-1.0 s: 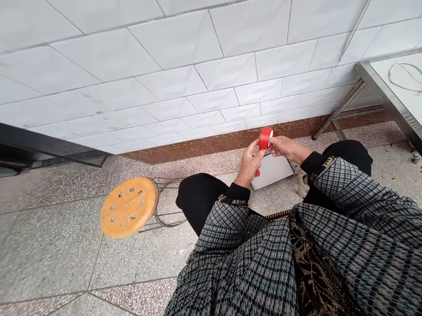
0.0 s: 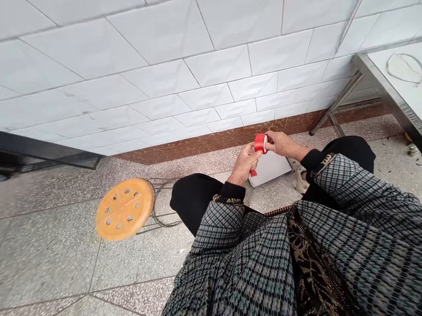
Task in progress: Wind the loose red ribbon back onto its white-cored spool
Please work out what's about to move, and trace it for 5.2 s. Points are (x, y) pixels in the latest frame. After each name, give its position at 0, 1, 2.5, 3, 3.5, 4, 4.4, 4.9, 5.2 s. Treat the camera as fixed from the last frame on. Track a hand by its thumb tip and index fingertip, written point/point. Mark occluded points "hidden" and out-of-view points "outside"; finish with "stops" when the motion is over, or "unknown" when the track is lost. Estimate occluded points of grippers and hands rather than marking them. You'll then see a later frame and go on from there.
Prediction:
red ribbon spool: (261, 143) (264, 136) (266, 139) (268, 135) (268, 135) (269, 137) (270, 140) (267, 143) (267, 143)
left hand: (265, 150)/(260, 145) (265, 145)/(263, 151) (267, 147)/(262, 141) (269, 147)/(266, 153) (270, 150)/(268, 156) (270, 148)/(268, 156) (271, 151)/(265, 145) stops

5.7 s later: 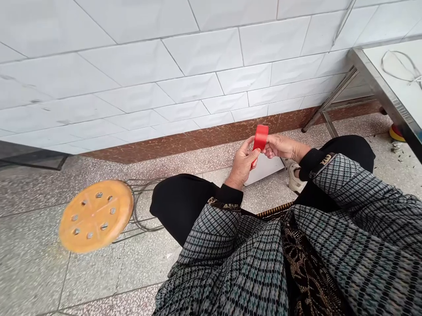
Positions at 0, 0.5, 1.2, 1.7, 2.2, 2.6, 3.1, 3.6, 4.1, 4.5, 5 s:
left hand: (262, 147)/(258, 138) (263, 151)/(258, 144) (263, 148)/(260, 142) (263, 147)/(259, 137) (261, 144)/(257, 140) (258, 144)/(256, 149) (264, 147)/(260, 155) (260, 146)/(258, 156) (266, 151)/(261, 142) (264, 149)/(259, 143) (264, 144)/(261, 138)
right hand: (256, 142)/(260, 147) (256, 148)/(261, 149) (264, 142)/(265, 142) (263, 140)/(263, 139) (261, 139)/(262, 141) (264, 138)/(264, 140) (259, 138)/(260, 143) (258, 141)/(260, 144) (256, 143)/(260, 148) (262, 145)/(262, 142) (260, 140)/(263, 143)

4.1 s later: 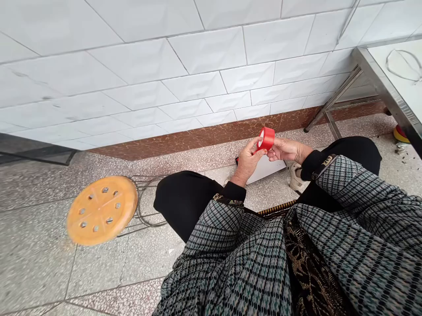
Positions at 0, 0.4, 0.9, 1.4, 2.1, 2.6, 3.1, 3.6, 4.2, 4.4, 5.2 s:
left hand: (267, 150)/(263, 140) (266, 147)/(261, 142) (266, 142)/(263, 136) (264, 145)/(260, 150) (265, 145)/(259, 150) (268, 151)/(266, 141) (268, 149)/(263, 139) (265, 144)/(260, 151) (262, 141)/(263, 151) (266, 141)/(265, 153) (271, 149)/(265, 140)
right hand: (257, 141)/(262, 146) (263, 144)/(264, 140) (262, 139)/(265, 142) (266, 134)/(265, 137) (261, 140)/(263, 142) (260, 139)/(263, 149) (263, 142)/(263, 140) (272, 133)/(270, 136) (267, 135)/(267, 138) (265, 136)/(265, 140) (260, 143)/(263, 148)

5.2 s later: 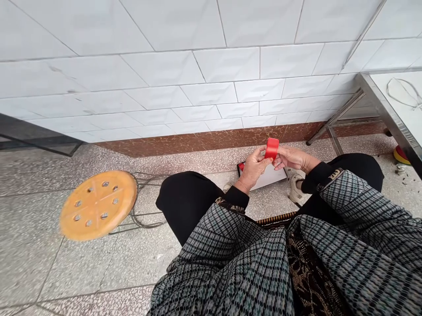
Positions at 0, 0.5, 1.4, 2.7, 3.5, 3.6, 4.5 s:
red ribbon spool: (272, 148) (272, 144) (274, 140) (274, 140) (276, 136) (276, 135) (273, 142)
left hand: (275, 158)/(270, 149) (272, 153)/(266, 148) (273, 153)/(270, 161) (269, 149)/(264, 150) (269, 156)/(265, 162) (267, 154)/(263, 163) (267, 154)/(263, 154)
right hand: (265, 151)/(267, 156) (272, 147)/(271, 147) (268, 146)/(270, 149) (271, 144)/(272, 143) (271, 139)/(273, 142) (271, 138)/(275, 142) (266, 147)/(270, 149)

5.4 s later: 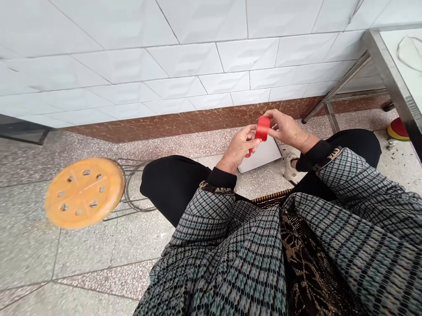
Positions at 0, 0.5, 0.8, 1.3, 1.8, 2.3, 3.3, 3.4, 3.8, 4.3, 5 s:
red ribbon spool: (263, 127) (263, 128) (264, 135) (268, 143) (272, 134) (282, 131) (287, 162) (286, 162) (284, 159) (270, 122) (239, 82)
left hand: (262, 142)/(263, 130) (263, 138)/(263, 129) (263, 143)/(262, 139) (263, 147)/(263, 146) (258, 128)/(261, 137) (259, 147)/(261, 147) (285, 167)/(289, 156) (285, 168)/(289, 158) (282, 162)/(284, 154) (275, 122)/(268, 126) (235, 80)/(241, 86)
right hand: (262, 132)/(263, 119) (265, 131)/(266, 121) (268, 139)/(256, 128) (271, 147)/(256, 134) (270, 133)/(262, 127) (280, 130)/(278, 125) (282, 163)/(278, 163) (282, 164)/(278, 164) (281, 162)/(275, 163) (272, 136)/(277, 122) (239, 98)/(237, 86)

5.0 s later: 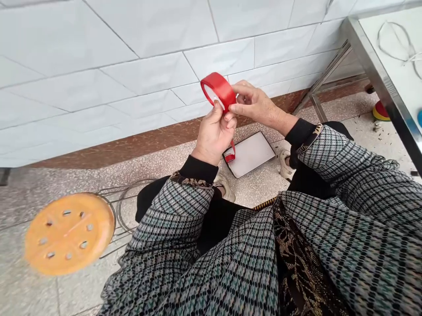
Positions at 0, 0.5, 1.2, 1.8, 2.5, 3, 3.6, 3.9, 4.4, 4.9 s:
red ribbon spool: (219, 92) (223, 102) (239, 91) (243, 100) (244, 108) (237, 102) (232, 101) (237, 98) (239, 105) (242, 110)
left hand: (214, 91)/(223, 97) (224, 105)/(230, 107) (222, 103)/(225, 118) (246, 116)/(243, 124) (248, 122)/(244, 113) (244, 110)/(236, 108) (233, 100)/(232, 107) (236, 102)/(236, 101) (244, 111)/(237, 101) (247, 120)/(244, 108)
right hand: (223, 110)/(218, 95) (232, 115)/(225, 110) (231, 86)/(244, 98) (240, 84)/(245, 100) (241, 98)/(247, 107) (226, 105)/(237, 112) (238, 115)/(233, 107) (240, 112)/(239, 107) (232, 108)/(242, 114) (237, 103)/(245, 111)

